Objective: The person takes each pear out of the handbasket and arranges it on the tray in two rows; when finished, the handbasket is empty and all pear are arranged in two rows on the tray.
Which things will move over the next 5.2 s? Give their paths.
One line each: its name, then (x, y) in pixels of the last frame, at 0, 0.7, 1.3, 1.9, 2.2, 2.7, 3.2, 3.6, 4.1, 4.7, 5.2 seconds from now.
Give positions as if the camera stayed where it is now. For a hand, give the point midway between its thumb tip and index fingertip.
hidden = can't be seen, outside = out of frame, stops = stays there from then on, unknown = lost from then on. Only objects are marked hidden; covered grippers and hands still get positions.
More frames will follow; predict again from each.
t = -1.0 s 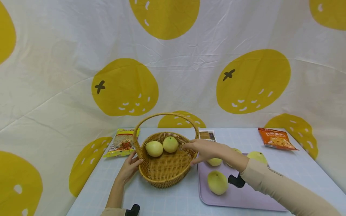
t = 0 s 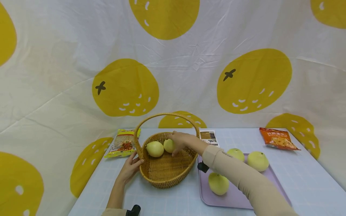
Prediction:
pale yellow pear: (170, 145) (171, 146) (173, 153) (175, 159) (176, 158) (187, 154) (208, 155) (220, 158) (234, 163) (245, 179) (245, 185)
right hand: (167, 148) (167, 146) (168, 155) (170, 160) (172, 160) (186, 156) (207, 157) (220, 159) (234, 166) (244, 183) (244, 189)

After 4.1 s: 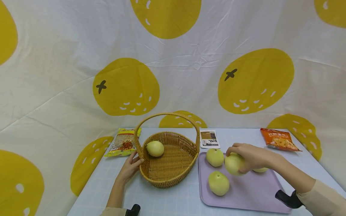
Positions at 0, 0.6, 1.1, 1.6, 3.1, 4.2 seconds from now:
pale yellow pear: (235, 164) (245, 180) (245, 186) stops
right hand: (234, 167) (244, 184) (244, 190) (242, 190) (195, 146) (163, 149)

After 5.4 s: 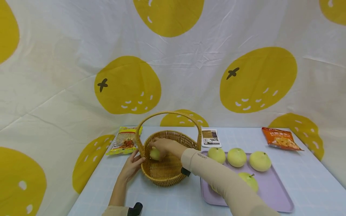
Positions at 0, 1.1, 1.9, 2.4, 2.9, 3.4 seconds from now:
pale yellow pear: (157, 153) (172, 162) (183, 156) (207, 154) (245, 159) (271, 169)
right hand: (153, 157) (166, 166) (178, 159) (204, 157) (243, 161) (269, 170)

